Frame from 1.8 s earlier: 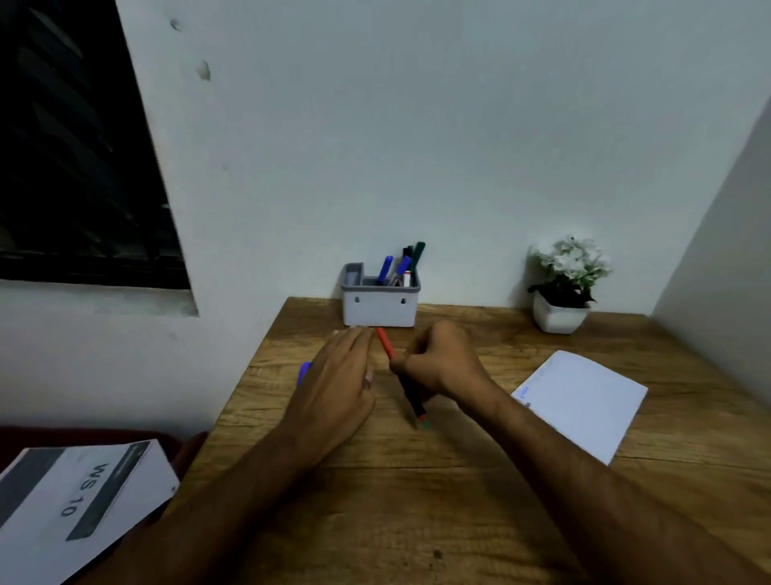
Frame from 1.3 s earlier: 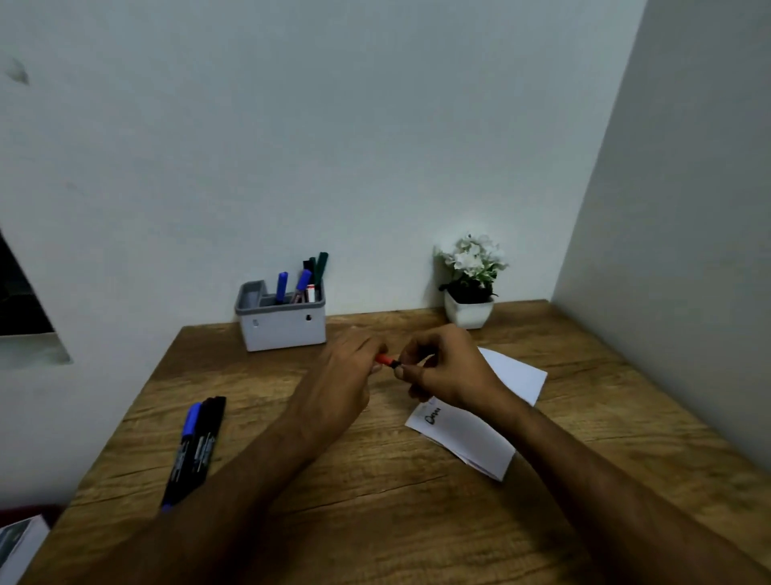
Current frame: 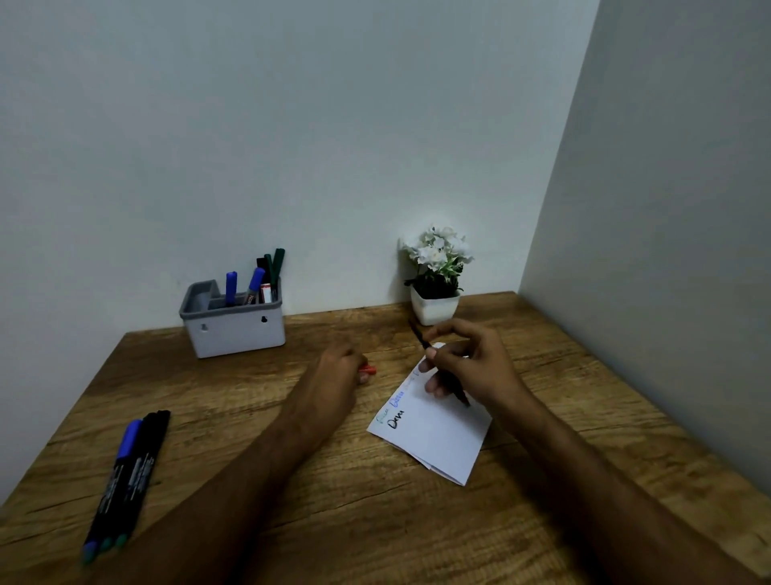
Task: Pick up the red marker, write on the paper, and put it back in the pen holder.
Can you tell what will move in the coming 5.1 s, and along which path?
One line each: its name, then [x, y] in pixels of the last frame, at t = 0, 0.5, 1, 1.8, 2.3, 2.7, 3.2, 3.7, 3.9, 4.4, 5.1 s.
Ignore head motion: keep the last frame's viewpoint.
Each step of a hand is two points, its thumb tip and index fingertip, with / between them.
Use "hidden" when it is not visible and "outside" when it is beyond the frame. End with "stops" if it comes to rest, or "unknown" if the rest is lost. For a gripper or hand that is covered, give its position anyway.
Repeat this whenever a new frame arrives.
red marker with black barrel: [441, 365] [452, 344] [449, 385] [447, 381] [445, 381] [449, 379] [449, 378] [451, 375] [452, 374] [459, 359] [445, 358]
red marker cap: [367, 370] [367, 383] [357, 382] [357, 382] [357, 382] [357, 382] [357, 382] [357, 382] [357, 382] [361, 379] [366, 374]
left hand: [371, 371]/[371, 362] [380, 413]/[377, 372] [384, 425]/[379, 375] [389, 435]/[389, 386] [389, 435]/[391, 387] [389, 437]/[390, 389] [389, 436]/[392, 389] [390, 436]/[391, 388] [390, 435]/[392, 387] [380, 398]/[382, 362] [366, 374]/[373, 362]
right hand: [432, 350]/[426, 340] [438, 347]/[434, 353] [422, 383]/[412, 385] [415, 390]/[415, 394] [415, 388]/[410, 395] [416, 386]/[414, 393] [418, 385]/[414, 391] [419, 380]/[416, 388] [422, 377]/[418, 385] [432, 359]/[432, 368] [429, 356]/[427, 361]

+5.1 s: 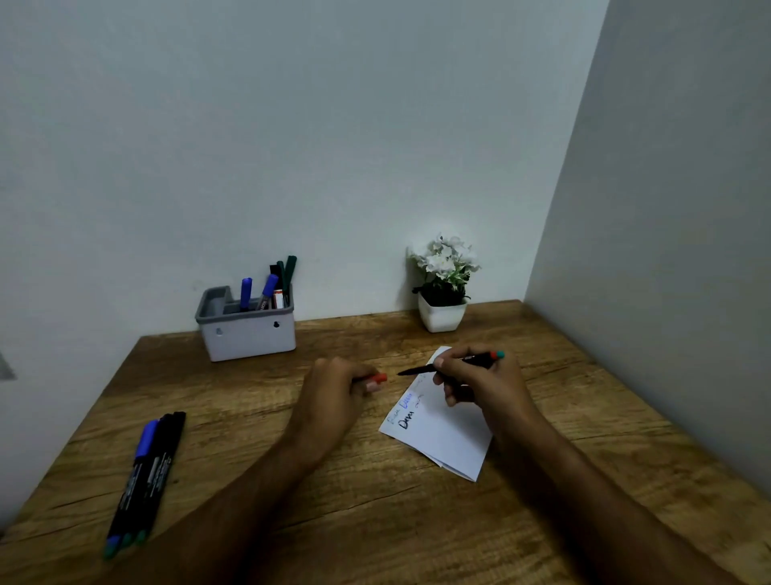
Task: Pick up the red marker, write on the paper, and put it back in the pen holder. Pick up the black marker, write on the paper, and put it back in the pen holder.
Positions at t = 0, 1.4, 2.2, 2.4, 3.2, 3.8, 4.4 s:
red marker with black barrel: [454, 363] [367, 320] [287, 321] [299, 290] [284, 284] stops
red marker cap: [376, 379] [341, 345] [260, 301] [293, 258] [280, 265] stops
left hand: [376, 379]/[383, 367] [343, 353]/[342, 332] [277, 313]/[269, 292] [262, 294]/[246, 269] [240, 314]/[224, 279] [207, 394]/[192, 349] [167, 485]/[161, 418]
right hand: [438, 362]/[436, 366] [355, 336]/[357, 325] [284, 332]/[287, 321] [289, 301]/[299, 279] [277, 293]/[288, 279] [245, 382]/[242, 374] [156, 455]/[182, 462]

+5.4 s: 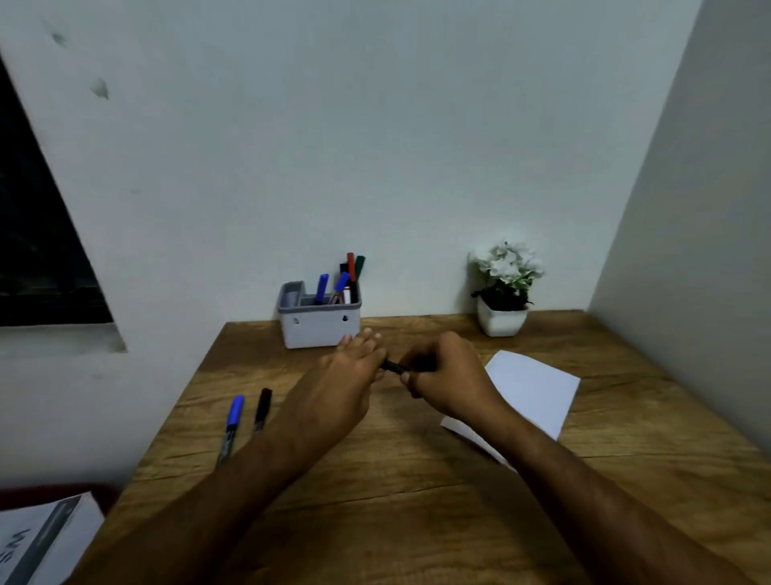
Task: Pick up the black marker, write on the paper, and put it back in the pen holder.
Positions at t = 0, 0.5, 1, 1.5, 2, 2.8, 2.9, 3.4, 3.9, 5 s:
black marker: [412, 372] [473, 377] [517, 355] [520, 356] [541, 338] [519, 363] [518, 364] [521, 362] [522, 361] [538, 344]
black marker cap: [390, 365] [449, 368] [432, 369] [429, 372] [418, 374] [418, 374] [418, 374] [418, 374] [418, 374] hidden
left hand: [380, 375]/[392, 344] [427, 376]/[454, 369] [432, 372]/[437, 367] [436, 377]/[429, 376] [487, 427]/[473, 375] [489, 429]/[475, 375] [489, 429]/[475, 375] [489, 430]/[475, 377] [488, 430]/[474, 377] [457, 387]/[446, 347]
right hand: [404, 374]/[395, 368] [456, 371]/[450, 380] [506, 351]/[501, 352] [520, 354]/[504, 337] [518, 344]/[519, 350] [492, 378]/[488, 380] [490, 379]/[486, 380] [494, 380]/[492, 387] [496, 375]/[494, 381] [504, 353]/[506, 350]

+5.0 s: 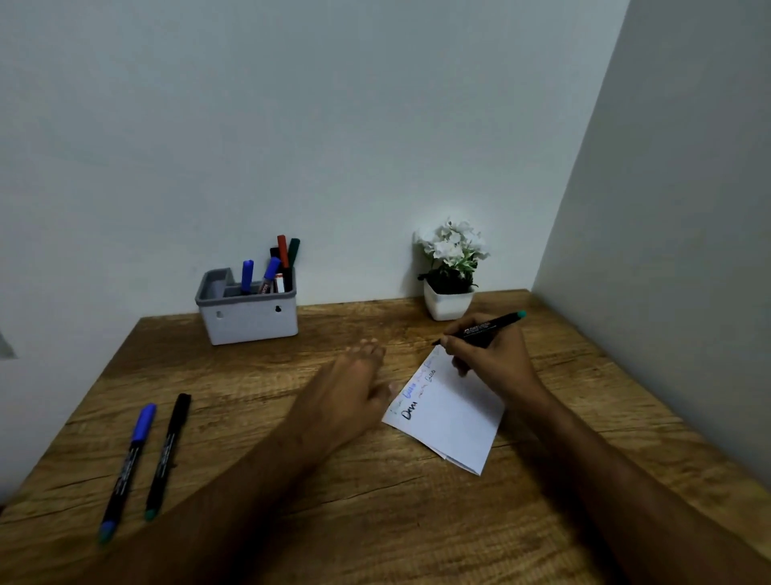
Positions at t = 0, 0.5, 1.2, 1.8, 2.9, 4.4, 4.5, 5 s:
black marker: [481, 329] [474, 335] [461, 340] [438, 341] [219, 270] [217, 289] stops
black marker cap: hidden [365, 367] [376, 350] [381, 345] [187, 239] [210, 269] stops
black marker: [167, 455] [167, 455] [167, 455] [167, 455] [167, 455] [167, 455] [167, 455] [208, 443]
black marker cap: [181, 411] [181, 411] [181, 411] [181, 411] [181, 411] [181, 411] [181, 411] [194, 397]
left hand: [397, 379]/[387, 337] [359, 369]/[364, 368] [380, 355]/[391, 338] [380, 346]/[406, 329] [182, 259]/[154, 221] [173, 383]/[181, 355] [169, 399]/[185, 373] [160, 420]/[184, 398]
right hand: [447, 340]/[449, 337] [441, 342]/[440, 340] [434, 337]/[431, 343] [407, 343]/[418, 349] [208, 266]/[212, 240] [188, 394]/[200, 394] [171, 409]/[193, 413] [172, 411]/[205, 412]

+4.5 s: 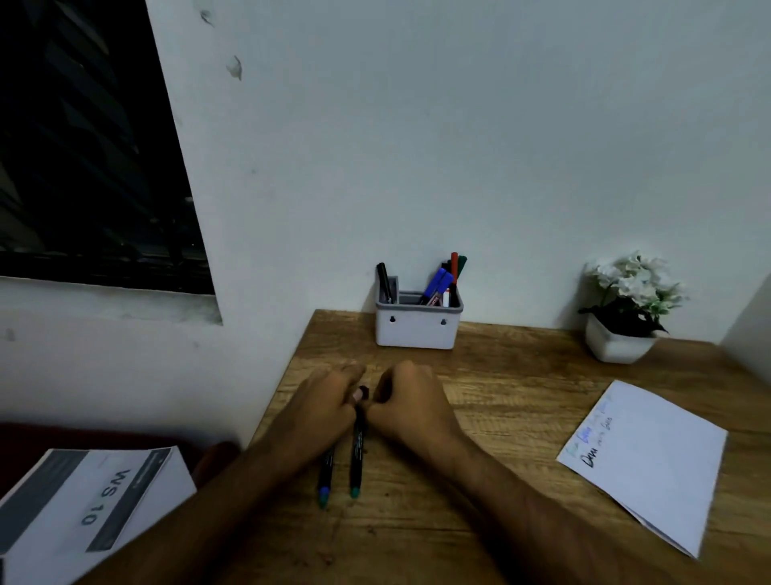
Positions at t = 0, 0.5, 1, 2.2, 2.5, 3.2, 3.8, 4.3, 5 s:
black marker: [359, 441] [390, 438] [495, 384] [634, 406] [692, 387] [669, 395] stops
black marker cap: [363, 400] [378, 392] [465, 378] [527, 391] stops
left hand: [359, 389]/[368, 367] [350, 406]/[366, 390] [464, 384]/[493, 355] [531, 395]/[530, 383] [576, 412]/[572, 403] [588, 436]/[604, 412] [594, 435]/[606, 405] [596, 433]/[609, 404] [592, 437]/[604, 408]
right hand: [360, 398]/[377, 406] [364, 401]/[389, 408] [474, 385]/[472, 387] [636, 390]/[616, 373] [669, 380]/[668, 357] [632, 405]/[625, 399] [625, 408]/[626, 409] [627, 402]/[627, 405] [629, 401]/[631, 405]

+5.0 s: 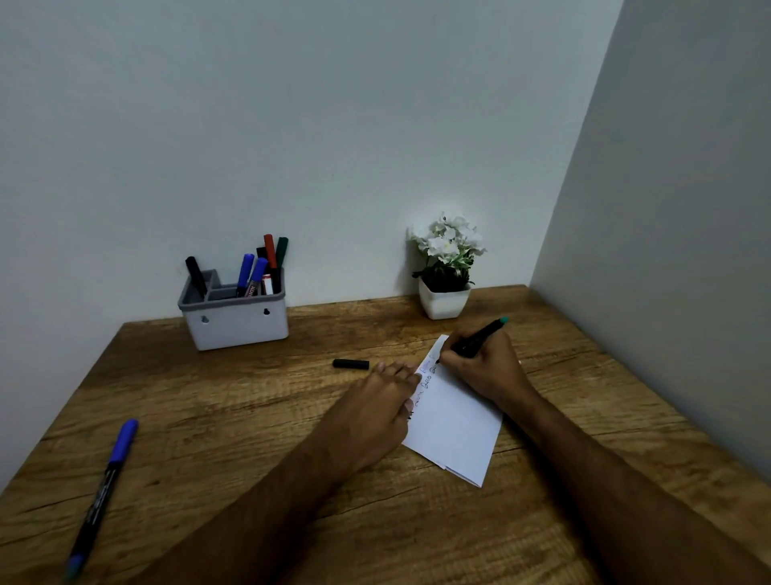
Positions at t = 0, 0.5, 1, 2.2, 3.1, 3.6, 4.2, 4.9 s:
black marker: [473, 341] [479, 332] [452, 334] [439, 341] [288, 338] [199, 246] [181, 283] [177, 292]
black marker cap: [351, 363] [351, 363] [358, 366] [388, 346] [259, 303] [189, 206] [171, 262] [164, 268]
left hand: [410, 396]/[422, 365] [409, 387]/[418, 355] [355, 368]/[362, 357] [394, 342]/[412, 333] [267, 317]/[264, 275] [177, 270]/[161, 240] [174, 291]/[178, 273] [132, 378]/[127, 340]
right hand: [445, 353]/[446, 356] [450, 344]/[446, 342] [418, 343]/[422, 343] [412, 340]/[418, 344] [298, 350]/[296, 343] [198, 253]/[207, 244] [196, 267]/[199, 272] [165, 361]/[176, 359]

